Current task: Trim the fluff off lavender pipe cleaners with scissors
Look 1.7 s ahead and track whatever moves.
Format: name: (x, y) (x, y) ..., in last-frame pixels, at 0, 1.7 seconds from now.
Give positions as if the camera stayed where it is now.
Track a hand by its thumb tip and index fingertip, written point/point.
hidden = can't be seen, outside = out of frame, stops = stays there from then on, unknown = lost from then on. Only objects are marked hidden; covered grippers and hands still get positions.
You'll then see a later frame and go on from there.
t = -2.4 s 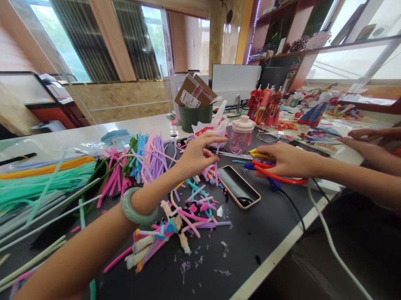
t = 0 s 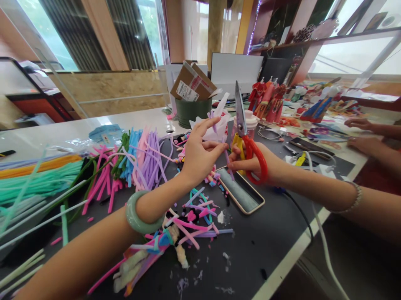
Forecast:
red and yellow handled scissors: (243, 137) (277, 160)
short lavender pipe cleaner: (224, 150) (213, 139)
left hand: (226, 146)/(222, 120) (219, 150)/(219, 130)
right hand: (225, 170)/(237, 156) (262, 174)/(267, 163)

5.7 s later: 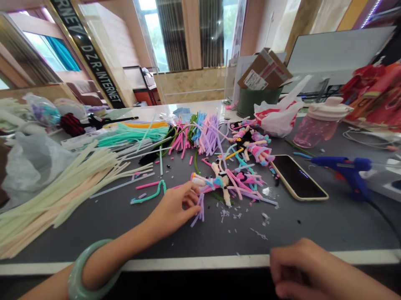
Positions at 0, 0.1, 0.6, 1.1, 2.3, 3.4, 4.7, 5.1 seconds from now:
short lavender pipe cleaner: (202, 193) (202, 192) (198, 192) (197, 182) (201, 155) (209, 155) (209, 168) (211, 160)
pipe cleaner doll with pink skirt and blue top: (213, 182) (213, 182) (213, 182) (200, 186) (204, 169) (211, 169) (204, 181) (204, 181)
left hand: (200, 208)/(200, 199) (200, 205)/(203, 202) (196, 198)/(197, 192) (189, 183)/(187, 182) (198, 160)/(202, 158) (202, 154)/(207, 157) (199, 164)/(196, 166) (197, 161)/(195, 164)
right hand: (279, 284)/(281, 294) (260, 260)/(262, 268) (206, 201)/(199, 206) (206, 187)/(206, 191) (203, 157)/(203, 157) (211, 158)/(214, 157) (212, 170)/(213, 171) (216, 162)/(215, 165)

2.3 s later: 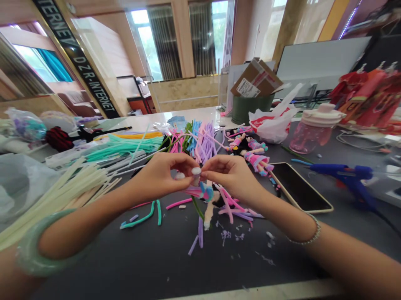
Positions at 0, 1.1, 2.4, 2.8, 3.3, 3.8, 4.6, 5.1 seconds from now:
short lavender pipe cleaner: (198, 173) (207, 172) (208, 185) (209, 175) (210, 182) (221, 170) stops
pipe cleaner doll with pink skirt and blue top: (202, 187) (209, 185) (203, 197) stops
left hand: (194, 180)/(199, 175) (198, 171)/(204, 173) (196, 180)/(194, 181) (194, 176)/(192, 178) (198, 178)/(196, 179) (196, 175)/(192, 178) (195, 172)/(180, 177) (193, 171)/(183, 180)
right hand: (200, 176)/(201, 175) (209, 176)/(212, 174) (210, 186)/(212, 187) (214, 177)/(214, 180) (211, 190)/(210, 186) (223, 177)/(222, 174) (217, 180)/(216, 174) (220, 177)/(220, 169)

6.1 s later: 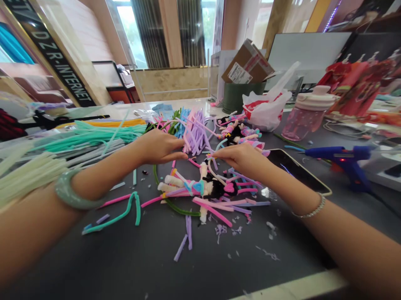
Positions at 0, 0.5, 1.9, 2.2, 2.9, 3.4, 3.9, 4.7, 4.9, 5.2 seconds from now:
short lavender pipe cleaner: (210, 154) (213, 153) (212, 153) (193, 160) (211, 144) (214, 138) (216, 127) (217, 133) (214, 129) (212, 133)
pipe cleaner doll with pink skirt and blue top: (192, 188) (192, 188) (194, 185) (198, 180) (207, 159) (205, 155) (199, 149) (202, 158) (199, 159) (199, 164)
left hand: (187, 158)/(175, 155) (192, 150)/(188, 144) (177, 177)/(179, 179) (184, 171)/(186, 173) (210, 151)/(210, 140) (211, 156)/(220, 129) (206, 148)/(214, 129) (209, 156)/(208, 143) (193, 127)/(207, 137) (201, 146)/(204, 126)
right hand: (214, 166)/(211, 158) (218, 159)/(215, 153) (217, 156)/(211, 154) (193, 177)/(187, 162) (205, 152)/(209, 150) (211, 142)/(214, 142) (212, 141)/(216, 141) (214, 146)/(219, 144) (214, 146)/(219, 143) (211, 149)/(218, 145)

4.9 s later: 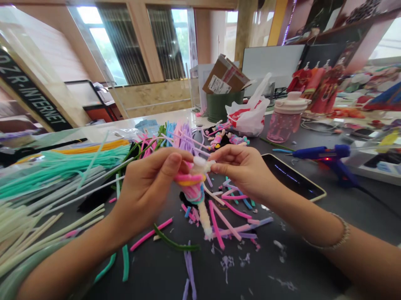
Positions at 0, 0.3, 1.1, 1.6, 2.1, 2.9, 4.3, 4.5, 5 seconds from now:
short lavender pipe cleaner: (204, 154) (204, 160) (205, 160) (282, 209) (281, 217) stops
pipe cleaner doll with pink skirt and blue top: (192, 185) (193, 191) (203, 204) (196, 225) (213, 250) (216, 266) (221, 258) stops
smartphone in a cream case: (292, 177) (292, 177) (292, 177) (292, 177) (292, 177) (283, 176) (294, 186) (294, 186) (290, 184)
left hand: (180, 154)/(198, 163) (193, 172)/(193, 149) (213, 192)/(212, 200) (211, 217)/(201, 220) (236, 235)/(215, 240) (233, 250)/(221, 263) (232, 271)/(228, 279) (233, 266)/(228, 275) (234, 273)/(232, 282)
right hand: (206, 170)/(212, 163) (205, 174)/(211, 168) (209, 169)/(209, 170) (287, 219)/(276, 223) (352, 186)/(354, 180) (277, 180)/(281, 173) (293, 192)/(291, 177) (299, 189)/(294, 185) (303, 185)/(288, 175)

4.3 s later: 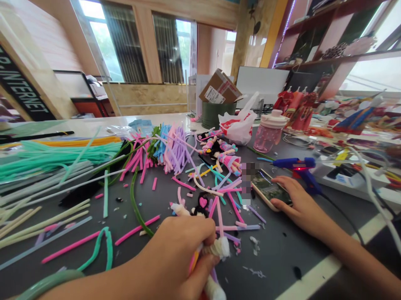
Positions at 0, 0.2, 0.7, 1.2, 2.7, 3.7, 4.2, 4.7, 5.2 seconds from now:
left hand: (211, 260)/(207, 266) (212, 255)/(207, 263) (212, 262)/(210, 269) (213, 257)/(213, 272) (208, 259)/(213, 271) (206, 261)/(209, 270) (205, 261)/(212, 272) (201, 257)/(214, 265) (207, 257)/(209, 281)
right hand: (270, 196)/(269, 183) (275, 193)/(272, 190) (278, 190)/(268, 181) (280, 189)/(269, 186) (288, 188)/(283, 202) (280, 190)/(272, 187) (290, 181)/(310, 194) (305, 181)/(323, 188) (292, 174)/(311, 183)

